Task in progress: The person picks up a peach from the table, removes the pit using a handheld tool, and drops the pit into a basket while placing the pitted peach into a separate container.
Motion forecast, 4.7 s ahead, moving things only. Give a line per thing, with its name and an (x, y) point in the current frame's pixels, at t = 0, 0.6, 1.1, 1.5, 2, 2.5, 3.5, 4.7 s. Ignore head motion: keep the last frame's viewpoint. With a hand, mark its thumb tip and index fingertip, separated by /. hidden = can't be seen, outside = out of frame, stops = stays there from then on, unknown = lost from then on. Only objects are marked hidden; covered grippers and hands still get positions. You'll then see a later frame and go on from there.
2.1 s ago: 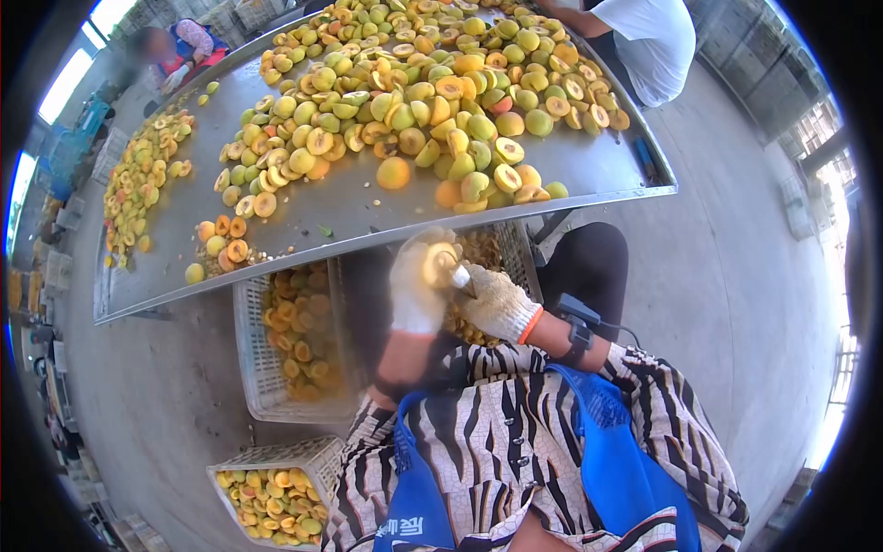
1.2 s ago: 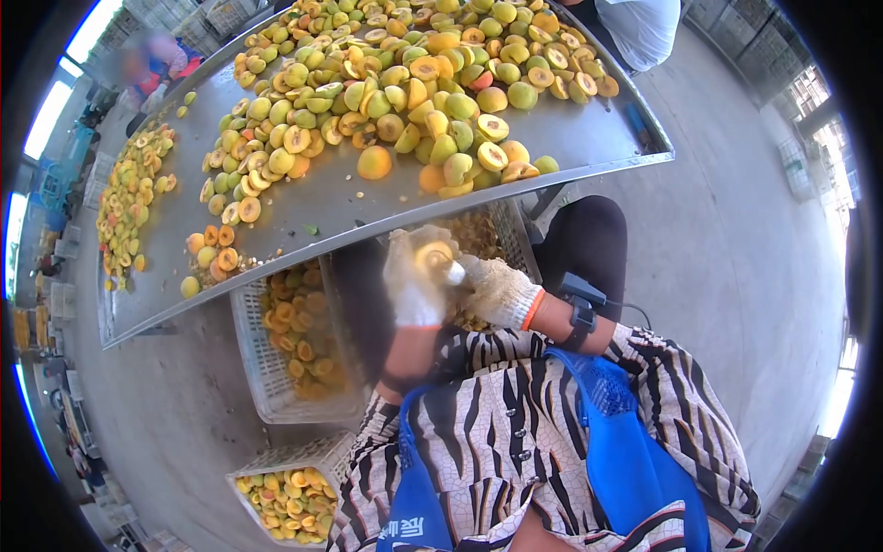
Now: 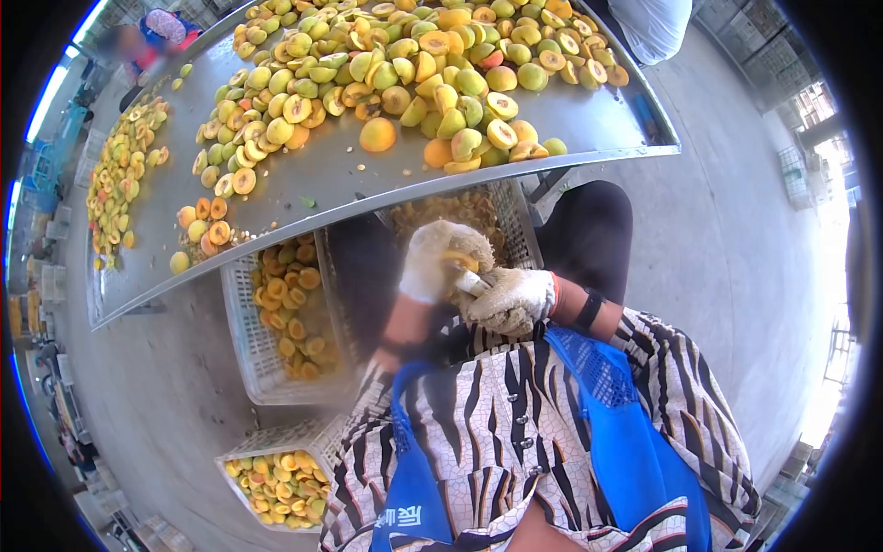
metal pitting tool: (470, 283) (468, 241) (482, 227) (480, 226) (466, 233) (471, 249) (488, 260) (464, 274)
yellow peach half: (459, 262) (271, 250) hidden hidden hidden hidden hidden hidden
orange peach half: (377, 135) (377, 135) (382, 126) (375, 155) (424, 218) (449, 232) (474, 247) (460, 246)
left hand: (449, 236)/(464, 238) (281, 226)/(268, 223) (397, 136)/(373, 114) (364, 157)/(366, 136) (423, 219)/(422, 192) (440, 243)/(441, 198) (474, 257)/(473, 221) (444, 215)/(460, 221)
right hand: (476, 301)/(480, 313) (468, 257)/(466, 259) (474, 242)/(483, 232) (483, 240)/(483, 232) (457, 256)/(462, 241) (477, 270)/(476, 260) (500, 280)/(503, 262) (463, 310)/(461, 315)

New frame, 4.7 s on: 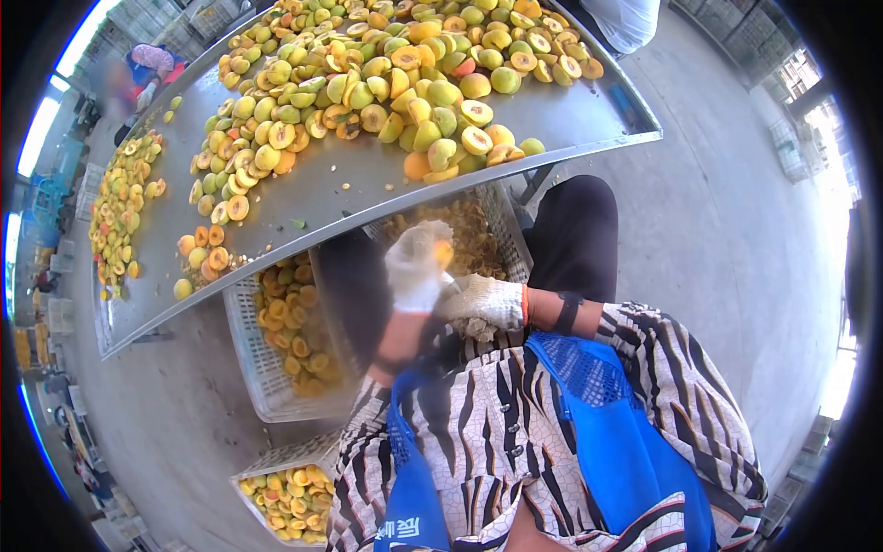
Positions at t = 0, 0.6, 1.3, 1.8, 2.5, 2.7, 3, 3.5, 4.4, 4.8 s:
metal pitting tool: (447, 280) (447, 270) (447, 276) (459, 253) (467, 257) (463, 248) (464, 237) (460, 260) (449, 247) (445, 255)
orange peach half: (440, 254) (431, 250) (433, 255) (405, 266) hidden hidden hidden hidden hidden hidden
orange peach half: (415, 166) (415, 166) (415, 166) (415, 166) (415, 166) (415, 166) (415, 166) (408, 184) (390, 229) (422, 241)
left hand: (421, 225)/(439, 229) (404, 228)/(423, 226) (408, 228)/(427, 235) (374, 242)/(397, 244) (456, 242)/(455, 222) (452, 233)/(447, 216) (376, 190)/(355, 180) (400, 171)/(391, 158) (361, 212)/(375, 205) (400, 215)/(411, 211)
right hand: (448, 315)/(448, 320) (445, 297)/(450, 306) (450, 297)/(456, 283) (469, 270)/(472, 259) (473, 285)/(453, 282) (470, 277)/(452, 274) (458, 261)/(456, 268) (457, 280)/(461, 282) (438, 267)/(446, 253) (438, 279)/(444, 264)

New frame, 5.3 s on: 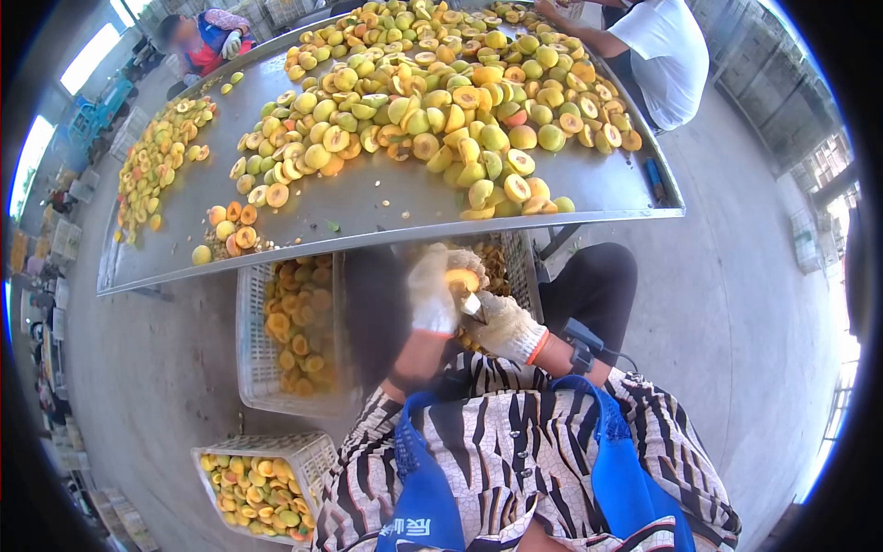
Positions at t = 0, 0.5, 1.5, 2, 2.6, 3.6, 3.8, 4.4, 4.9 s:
metal pitting tool: (470, 304) (475, 317) (511, 277) (489, 274) (479, 299) (489, 314) (485, 321) (489, 292) (492, 295)
yellow-green peach half: (480, 195) (480, 195) (478, 177) (457, 255) (463, 279) (480, 293) (480, 296) hidden hidden
left hand: (442, 249)/(457, 254) (458, 256)/(480, 275) (486, 192)/(475, 167) (438, 233)/(455, 227) (430, 244)/(453, 246) (464, 248)/(484, 261) (461, 250)/(483, 268) (436, 208)/(411, 208) (484, 209)/(458, 192)
right hand: (461, 323)/(462, 309) (470, 337)/(468, 343) (498, 298)/(492, 293) (480, 294)/(491, 286) (471, 321)/(473, 309) (490, 337)/(481, 336) (486, 326)/(488, 341) (480, 316)/(483, 313) (483, 315)/(483, 312)

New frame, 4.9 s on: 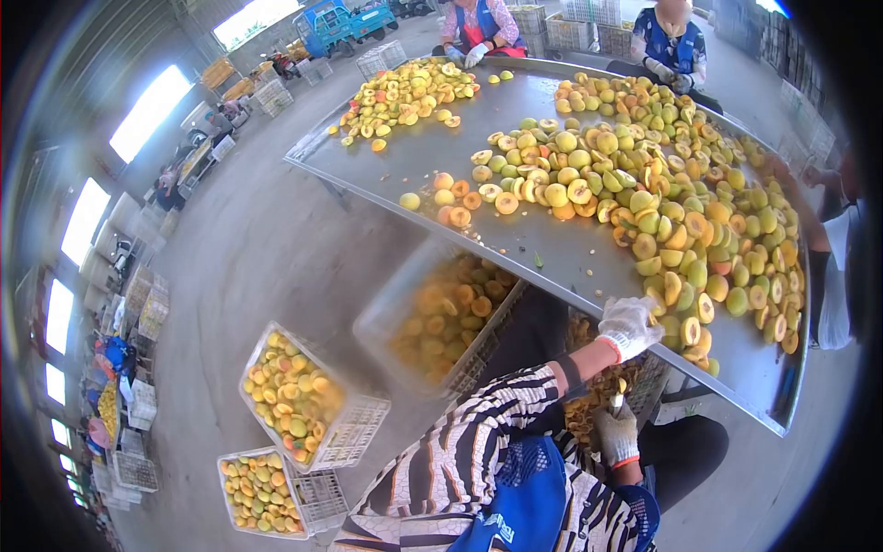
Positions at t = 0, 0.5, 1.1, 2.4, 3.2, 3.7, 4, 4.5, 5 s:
metal pitting tool: (617, 402) (624, 391) (599, 385) (629, 390) (610, 405) (613, 387) (605, 387) (596, 401) (592, 410)
yellow peach half: (650, 319) (573, 320) (592, 363) (527, 319) hidden hidden hidden hidden hidden
yellow peach half with leaf: hidden (658, 292) (658, 292) (658, 292) (639, 298) (601, 353) (598, 363) (598, 377) (599, 388)
left hand: (662, 332)/(652, 305) (561, 290)/(581, 296) (592, 332)/(607, 338) (523, 285)/(542, 295) (644, 302)/(642, 277) (598, 317)/(615, 334) (596, 326)/(613, 344) (603, 336)/(612, 355) (613, 351)/(615, 379)
right hand: (599, 412)/(600, 410) (610, 394)/(617, 397) (580, 397)/(595, 393) (610, 397)/(610, 398) (598, 411)/(598, 410) (600, 394)/(609, 393) (590, 402)/(600, 395) (577, 411)/(583, 405) (573, 425)/(573, 428)

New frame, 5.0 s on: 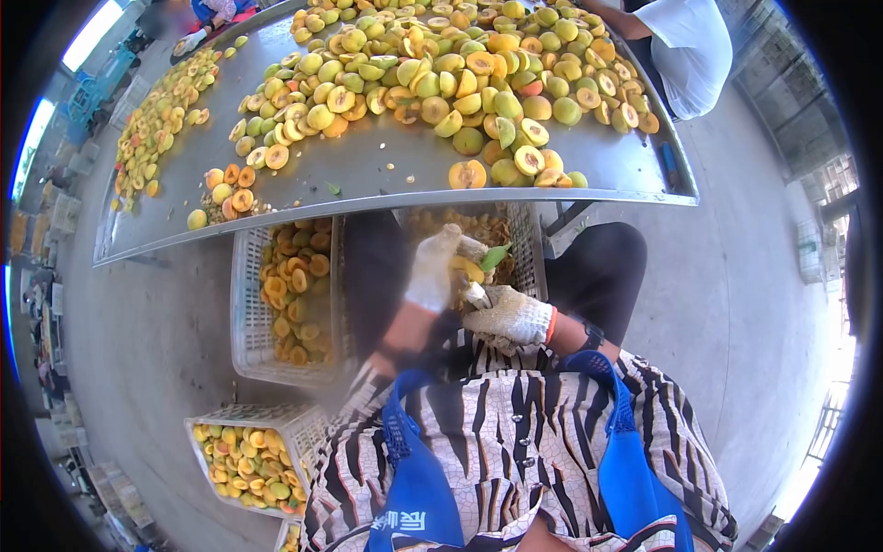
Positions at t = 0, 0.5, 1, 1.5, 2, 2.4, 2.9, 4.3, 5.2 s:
metal pitting tool: (475, 294) (485, 292) (467, 273) (492, 258) (495, 259) (508, 245) (503, 224) (481, 280) (478, 282)
yellow peach half with leaf: (466, 269) (476, 263) (449, 243) hidden hidden hidden hidden hidden hidden
yellow-orange peach half: (466, 175) (466, 175) (466, 175) (466, 175) (481, 171) (443, 196) (474, 239) (467, 265) (464, 264)
left hand: (452, 225)/(475, 250) (451, 218)/(476, 228) (416, 205)/(453, 215) (304, 212)/(285, 207) (492, 175)/(475, 158) (420, 173)/(440, 170) (470, 239)/(481, 217) (445, 228)/(469, 240) (445, 227)/(470, 244)
right hand: (467, 321)/(471, 323) (485, 311)/(475, 311) (469, 290)/(472, 278) (489, 270)/(497, 264) (493, 271)/(500, 266) (498, 261)/(506, 253) (486, 244)/(479, 246) (476, 302)/(473, 292) (479, 302)/(478, 298)

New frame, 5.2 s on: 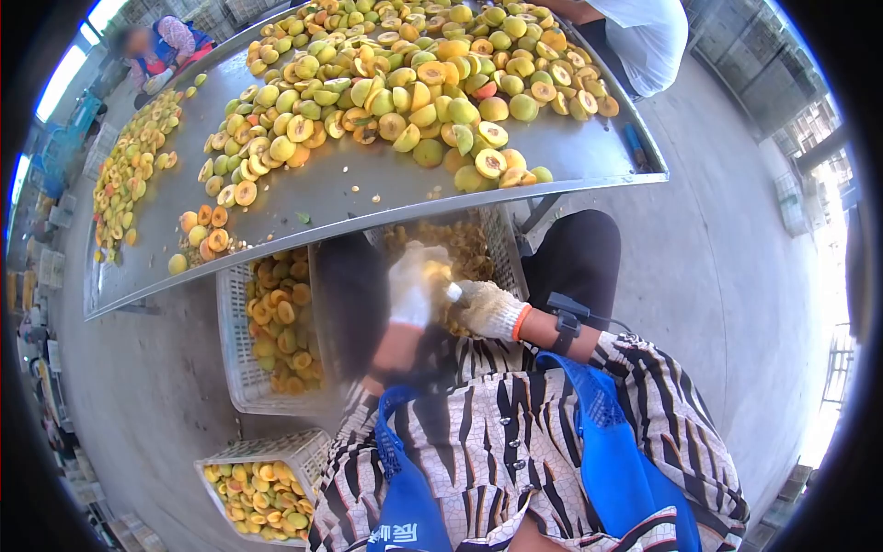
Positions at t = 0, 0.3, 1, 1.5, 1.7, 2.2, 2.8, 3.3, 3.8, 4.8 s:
metal pitting tool: (454, 291) (452, 295) (451, 296) (456, 304) (461, 279) (474, 247) (483, 259) (465, 252) (462, 266) (463, 286)
yellow-orange peach half: (437, 276) (439, 276) (442, 273) (439, 281) (393, 259) hidden hidden hidden hidden hidden
pale yellow-green peach half: hidden hidden hidden hidden hidden hidden (428, 161) (435, 234) (446, 247) (458, 262)
left hand: (413, 243)/(441, 255) (421, 246)/(440, 257) (426, 240)/(448, 253) (442, 254)/(455, 260) (376, 231)/(396, 231) (386, 185)/(364, 165) (417, 142)/(427, 149) (417, 206)/(437, 208) (417, 216)/(439, 222) (445, 231)/(454, 236)
right hand: (457, 310)/(456, 307) (454, 314)/(454, 309) (447, 321)/(451, 326) (460, 318)/(470, 332) (453, 307)/(461, 308) (463, 262)/(461, 258) (474, 270)/(480, 262) (453, 276)/(471, 256) (453, 285)/(461, 270) (452, 319)/(455, 320)

